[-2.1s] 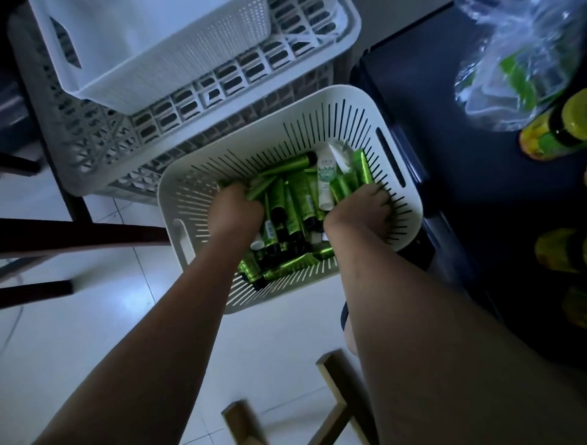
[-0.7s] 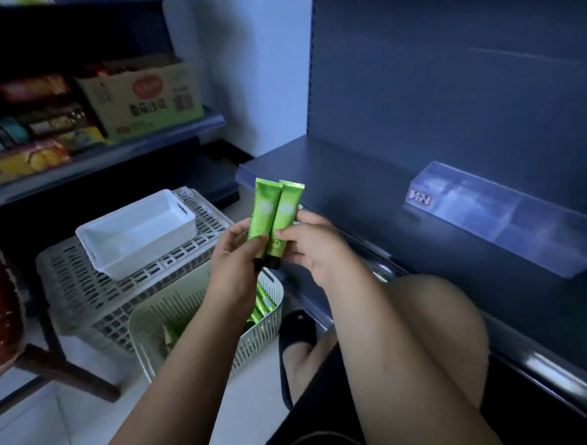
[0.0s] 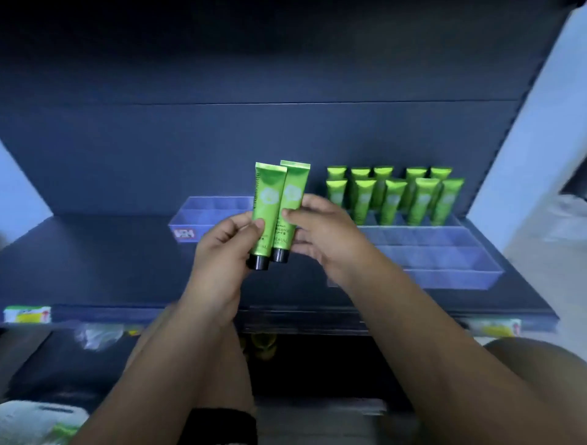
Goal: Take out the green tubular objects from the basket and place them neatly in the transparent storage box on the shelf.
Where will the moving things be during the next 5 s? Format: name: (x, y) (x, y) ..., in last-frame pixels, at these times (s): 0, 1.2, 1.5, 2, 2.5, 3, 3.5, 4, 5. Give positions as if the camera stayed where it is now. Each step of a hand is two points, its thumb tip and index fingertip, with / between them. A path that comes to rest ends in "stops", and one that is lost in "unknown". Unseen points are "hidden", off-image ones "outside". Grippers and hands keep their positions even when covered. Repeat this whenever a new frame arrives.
green tube with black cap: (266, 214) (336, 207) (329, 213) (335, 220) stops
green tube with black cap: (290, 209) (368, 205) (370, 211) (372, 212) (368, 213) (370, 216) (371, 218) stops
left hand: (259, 224)/(267, 219) (337, 218)/(326, 217) (330, 225)/(324, 219) (334, 232)/(333, 223) (334, 231)/(332, 224) (334, 229)/(335, 220) (332, 231)/(329, 221) (334, 228)/(330, 219) (335, 232)/(314, 223)
right hand: (283, 215)/(277, 208) (365, 215)/(376, 214) (370, 221)/(380, 221) (371, 223)/(382, 219) (368, 225)/(378, 221) (370, 225)/(380, 222) (375, 226)/(383, 225) (372, 222)/(379, 226) (380, 218)/(395, 213)

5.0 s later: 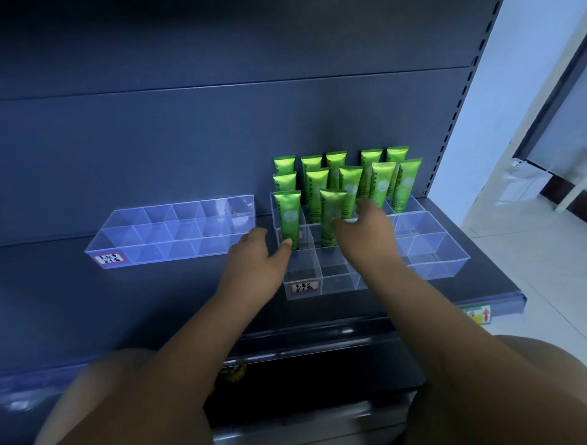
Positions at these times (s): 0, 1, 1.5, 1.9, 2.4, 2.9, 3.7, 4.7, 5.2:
green tube with black cap: hidden hidden hidden hidden hidden outside outside (264, 216) (372, 210)
green tube with black cap: hidden hidden hidden hidden hidden outside outside (315, 209) (418, 204)
left hand: (289, 239)/(265, 229) outside outside outside outside outside outside (267, 217)/(263, 213) (386, 204)/(356, 202)
right hand: (338, 216)/(354, 207) outside outside outside outside outside outside (321, 181)/(302, 191) (418, 182)/(410, 185)

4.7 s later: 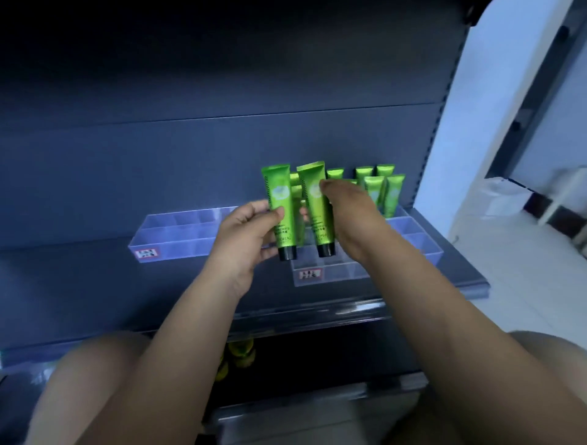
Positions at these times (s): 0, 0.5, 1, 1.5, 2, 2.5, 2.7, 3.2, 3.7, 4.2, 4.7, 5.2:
green tube with black cap: (282, 210) (361, 210) (373, 192) (366, 203) (365, 215) (362, 214) (361, 214) (358, 213) (358, 214) (354, 215) (355, 215) (361, 213)
green tube with black cap: (318, 207) (395, 205) (404, 194) (400, 199) (394, 199) (387, 204) (383, 208) (380, 213) stops
left hand: (284, 211)/(281, 209) (371, 205)/(349, 205) (379, 175)/(370, 170) (369, 186)/(366, 181) (364, 199)/(371, 192) (358, 197)/(367, 191) (357, 198)/(366, 191) (352, 200)/(364, 191) (350, 199)/(364, 192) (350, 198)/(357, 191) (354, 197)/(358, 189) (352, 185)/(335, 180)
right hand: (322, 187)/(308, 194) (395, 189)/(389, 191) (404, 181)/(403, 180) (404, 190)/(400, 189) (396, 189)/(394, 187) (391, 196)/(394, 197) (387, 200)/(391, 200) (388, 209)/(386, 202) (391, 205)/(384, 192) (394, 206)/(381, 193) (391, 204)/(380, 191) (383, 187)/(385, 184)

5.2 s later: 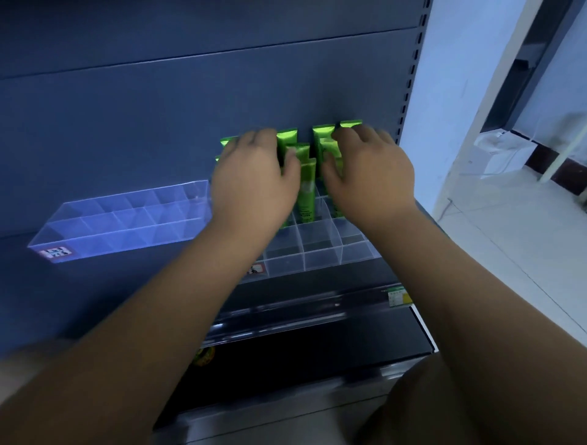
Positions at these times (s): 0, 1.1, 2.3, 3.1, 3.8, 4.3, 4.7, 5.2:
right hand: (334, 152)/(341, 147) outside outside outside outside outside outside outside

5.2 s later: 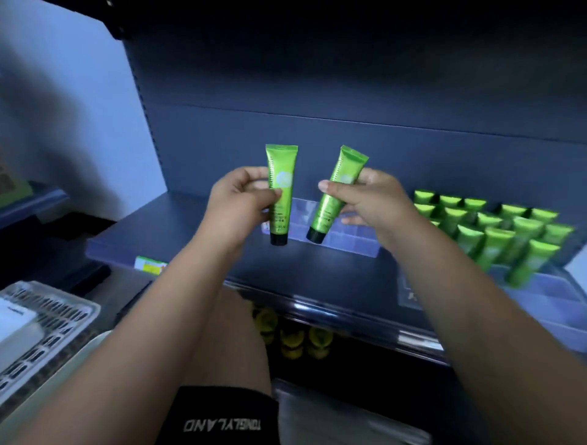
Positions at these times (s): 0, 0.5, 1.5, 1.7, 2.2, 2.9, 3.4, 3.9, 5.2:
green tube with black cap: (281, 193) (454, 224) outside outside outside outside outside (585, 276) outside
green tube with black cap: (336, 194) (522, 235) outside outside outside outside outside outside outside
left hand: (277, 195)/(278, 180) (446, 220)/(446, 203) outside outside (585, 244)/outside (566, 248)/(586, 251) (583, 258)/outside (581, 259)/(586, 252) outside/(584, 251)
right hand: (319, 185)/(330, 186) (500, 219)/(517, 240) outside outside outside outside outside outside outside

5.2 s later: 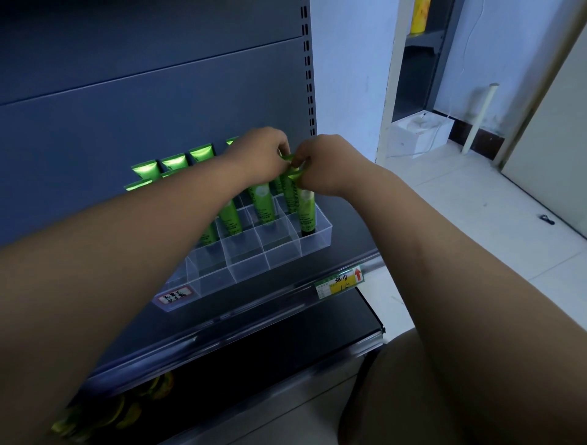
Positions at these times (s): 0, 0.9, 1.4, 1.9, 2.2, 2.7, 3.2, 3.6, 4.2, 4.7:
green tube with black cap: (290, 186) (238, 204) hidden hidden hidden hidden hidden hidden hidden hidden
green tube with black cap: (305, 202) (259, 221) hidden hidden hidden hidden hidden hidden hidden hidden
left hand: (290, 163)/(287, 160) (52, 290)/(14, 261) unknown
right hand: (311, 178)/(304, 173) (35, 258)/(64, 196) outside outside outside outside outside outside outside outside

